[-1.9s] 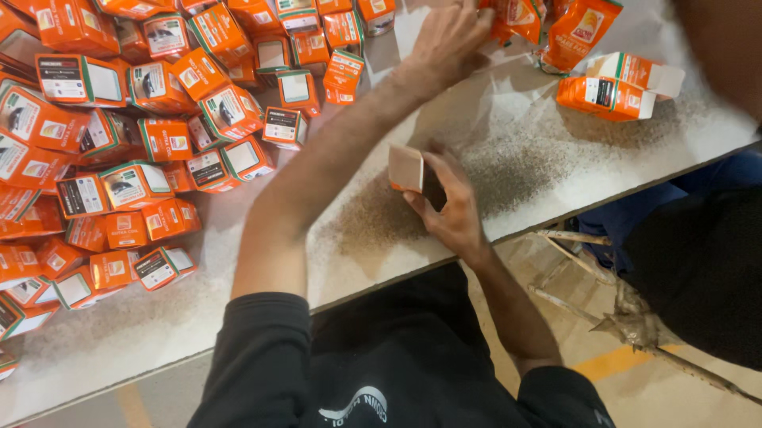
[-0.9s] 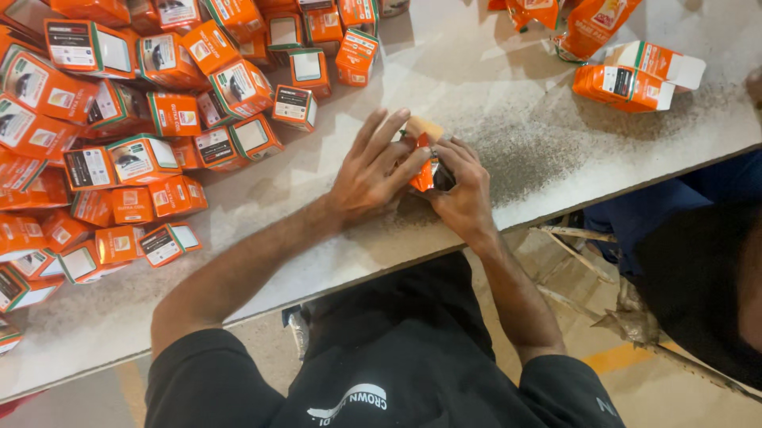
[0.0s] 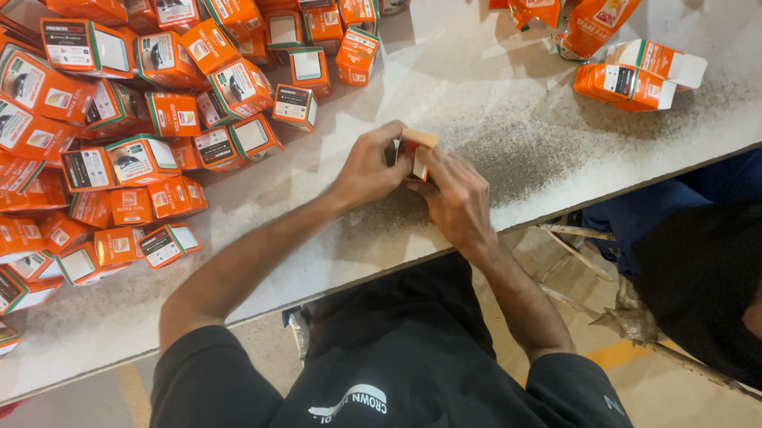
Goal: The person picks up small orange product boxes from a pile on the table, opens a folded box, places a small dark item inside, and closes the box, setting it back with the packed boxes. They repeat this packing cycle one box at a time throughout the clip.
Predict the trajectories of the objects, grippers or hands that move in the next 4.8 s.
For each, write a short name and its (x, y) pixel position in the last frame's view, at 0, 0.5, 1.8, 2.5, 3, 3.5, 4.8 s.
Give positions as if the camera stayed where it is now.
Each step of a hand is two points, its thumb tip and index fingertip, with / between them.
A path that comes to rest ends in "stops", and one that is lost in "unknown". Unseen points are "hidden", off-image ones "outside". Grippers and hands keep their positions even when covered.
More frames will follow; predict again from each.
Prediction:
small orange carton: hidden hidden hidden hidden (463, 138) (442, 147) (410, 163)
orange plastic packet with dark part: hidden hidden hidden outside outside outside (401, 157)
left hand: (408, 157)/(411, 148) (413, 155)/(423, 139) (397, 192)/(403, 181) outside (476, 92)/(498, 70) (514, 49)/(525, 23) (405, 162)/(399, 147)
right hand: (411, 185)/(423, 150) (408, 182)/(421, 153) (412, 181)/(442, 156) (404, 180)/(446, 119) (468, 143)/(487, 106) (431, 170)/(456, 134) (402, 187)/(419, 146)

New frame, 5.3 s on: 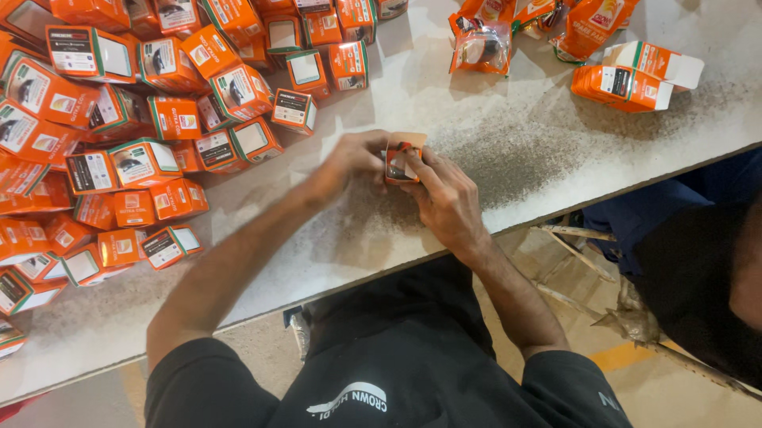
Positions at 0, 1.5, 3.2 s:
small orange carton: (404, 160) (357, 114) hidden
left hand: (388, 163)/(403, 154) (353, 140)/(366, 125) unknown
right hand: (407, 186)/(411, 151) (399, 199)/(424, 147) (328, 40)/outside

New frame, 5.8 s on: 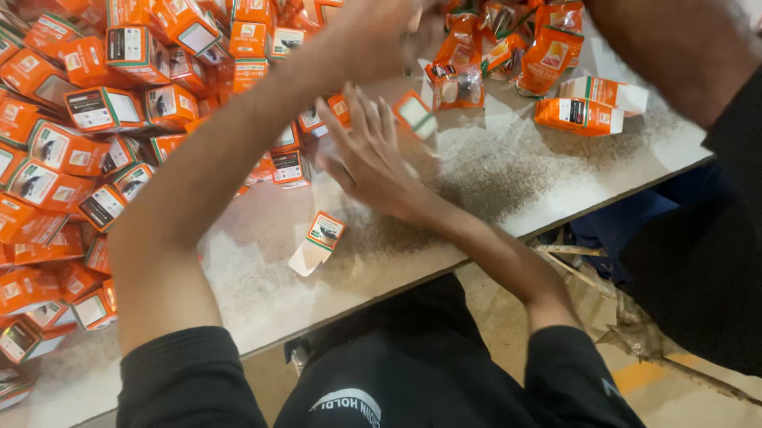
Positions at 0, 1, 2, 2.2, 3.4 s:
small orange carton: (414, 115) (445, 183) (413, 186) (413, 190) (404, 197)
orange plastic packet with dark part: (456, 74) (462, 76) (408, 194) (407, 191) hidden
left hand: (426, 51)/(436, 26) (463, 104)/(472, 81) (415, 213)/(414, 183) (414, 204)/(409, 184) (400, 198)/(410, 180)
right hand: (326, 166)/(325, 111) (438, 207)/(461, 170) (408, 218)/(419, 179) (407, 220)/(416, 181) (404, 220)/(408, 194)

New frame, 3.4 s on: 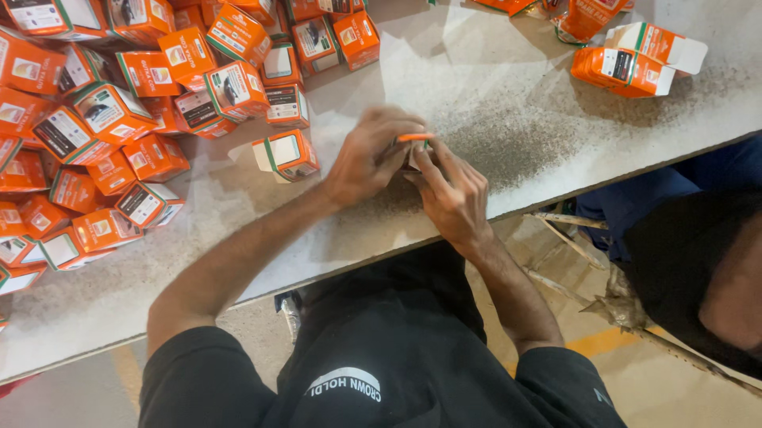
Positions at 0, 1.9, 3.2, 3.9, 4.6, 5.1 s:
small orange carton: (414, 150) (362, 81) stops
small orange carton: (286, 155) (286, 155) (287, 154) (405, 156) (399, 153) (398, 150)
orange plastic packet with dark part: (506, 5) hidden (49, 161) (399, 162) (394, 149) (396, 146)
right hand: (410, 176)/(418, 147) (350, 181)/(347, 149) (322, 186)/(318, 133) (399, 166)/(399, 126) (390, 174)/(401, 129) (391, 176)/(412, 131)

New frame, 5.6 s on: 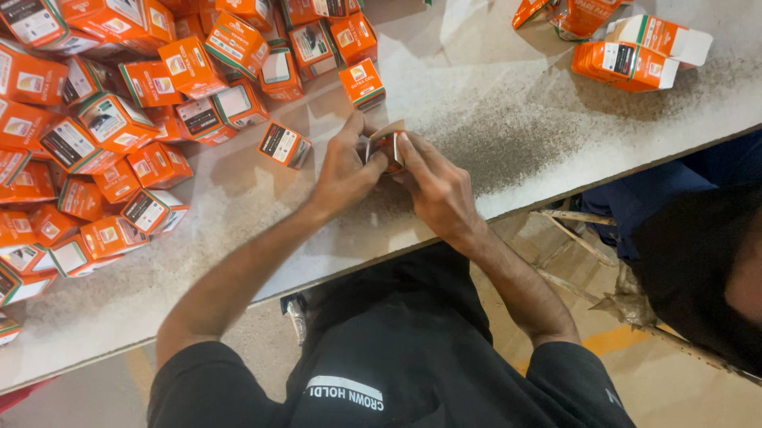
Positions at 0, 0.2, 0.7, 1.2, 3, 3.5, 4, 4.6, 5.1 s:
small orange carton: (383, 150) (392, 153) (397, 159) (395, 153) hidden hidden hidden hidden hidden
small orange carton: hidden hidden hidden hidden (514, 92) (433, 149) (428, 159) (415, 144) (407, 142)
orange plastic packet with dark part: hidden hidden hidden hidden hidden (413, 55) (413, 141) (407, 154) (408, 144)
left hand: (388, 152)/(381, 138) (381, 157)/(390, 135) (386, 165)/(400, 142) (387, 173)/(398, 158) unknown
right hand: (404, 175)/(405, 137) (406, 170)/(401, 134) (400, 177)/(410, 146) (397, 172)/(428, 151) (483, 114)/(507, 83) (423, 172)/(444, 134) (414, 171)/(419, 138) (398, 175)/(418, 141) (399, 172)/(424, 126)

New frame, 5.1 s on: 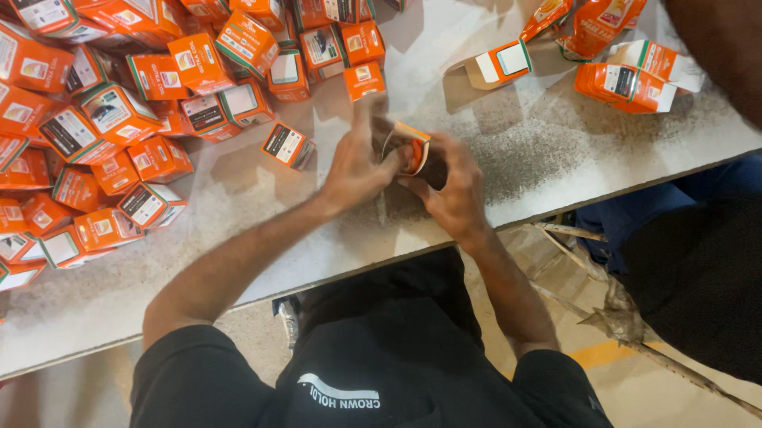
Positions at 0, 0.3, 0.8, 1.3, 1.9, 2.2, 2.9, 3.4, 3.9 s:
small orange carton: (410, 151) (402, 147) (410, 150) (410, 157) (311, 69) (188, 15) hidden hidden hidden
small orange carton: (500, 64) (500, 64) (500, 64) (500, 64) (500, 64) (478, 90) (452, 143) (415, 155) (410, 151)
orange plastic packet with dark part: (545, 18) (545, 18) (545, 18) (545, 18) (545, 18) (545, 18) (418, 71) (409, 165) (400, 148)
left hand: (405, 151)/(386, 109) (403, 142)/(402, 133) (401, 155)/(412, 135) (400, 175)/(401, 162) (327, 113)/(331, 92) (455, 24)/(475, 2) (430, 72)/(415, 42) (392, 172)/(415, 148) (401, 147)/(396, 128)
right hand: (401, 180)/(429, 137) (405, 178)/(413, 140) (402, 180)/(413, 152) (404, 176)/(441, 156) (468, 135)/(450, 85) (490, 112)/(487, 69) (437, 172)/(468, 132) (411, 178)/(421, 132) (406, 177)/(423, 133)

